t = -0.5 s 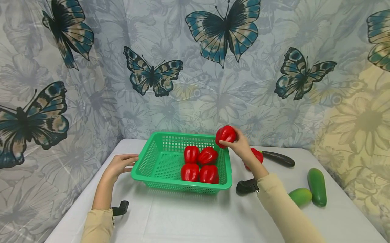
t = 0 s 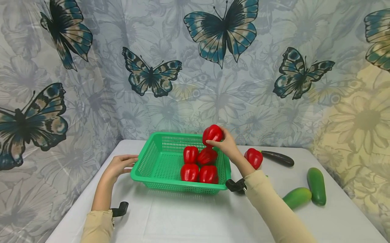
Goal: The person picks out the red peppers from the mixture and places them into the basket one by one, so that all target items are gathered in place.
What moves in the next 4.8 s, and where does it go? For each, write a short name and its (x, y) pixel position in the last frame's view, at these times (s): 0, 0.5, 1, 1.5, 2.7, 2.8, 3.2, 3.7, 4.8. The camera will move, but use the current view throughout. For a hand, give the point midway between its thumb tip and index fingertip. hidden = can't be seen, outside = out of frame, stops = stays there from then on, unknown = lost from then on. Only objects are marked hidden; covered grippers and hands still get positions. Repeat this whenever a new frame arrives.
red bell pepper: (213, 136) (203, 137) (194, 139) (186, 140) (175, 149) (176, 149) (176, 151) (177, 154) (176, 157)
right hand: (219, 133) (208, 134) (199, 136) (190, 137) (178, 147) (178, 147) (179, 149) (179, 152) (179, 155)

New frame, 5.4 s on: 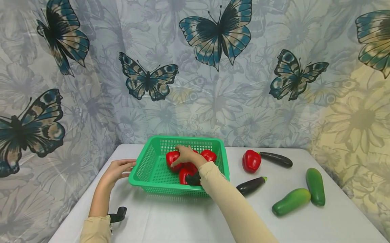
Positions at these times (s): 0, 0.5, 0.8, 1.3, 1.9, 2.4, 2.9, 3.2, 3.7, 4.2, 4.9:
right hand: (178, 157) (178, 152) (179, 150) (183, 148) (196, 145) (212, 144) (231, 147) (241, 149) (254, 152) (258, 157) (258, 158)

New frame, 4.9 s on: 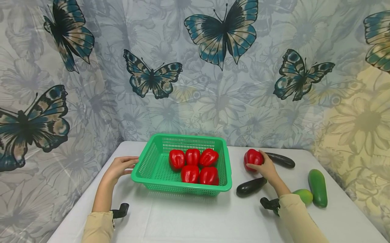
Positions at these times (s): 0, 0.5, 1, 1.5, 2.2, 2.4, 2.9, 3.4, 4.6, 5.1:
red bell pepper: (254, 160) (251, 156) (242, 149) (237, 144) (222, 142) (218, 144) (207, 146) (198, 148) (178, 162) (174, 165)
right hand: (261, 158) (259, 154) (250, 146) (244, 142) (230, 140) (225, 142) (212, 143) (201, 145) (181, 158) (177, 162)

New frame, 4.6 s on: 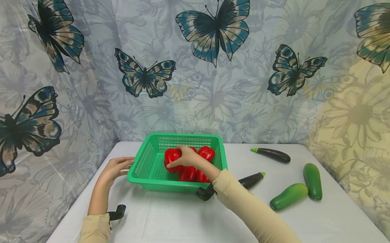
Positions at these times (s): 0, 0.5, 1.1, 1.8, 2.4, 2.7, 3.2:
red bell pepper: (174, 161) (170, 164) (167, 170) (168, 171) stops
right hand: (177, 157) (173, 161) (170, 166) (170, 172) (171, 174) (172, 173) (176, 163)

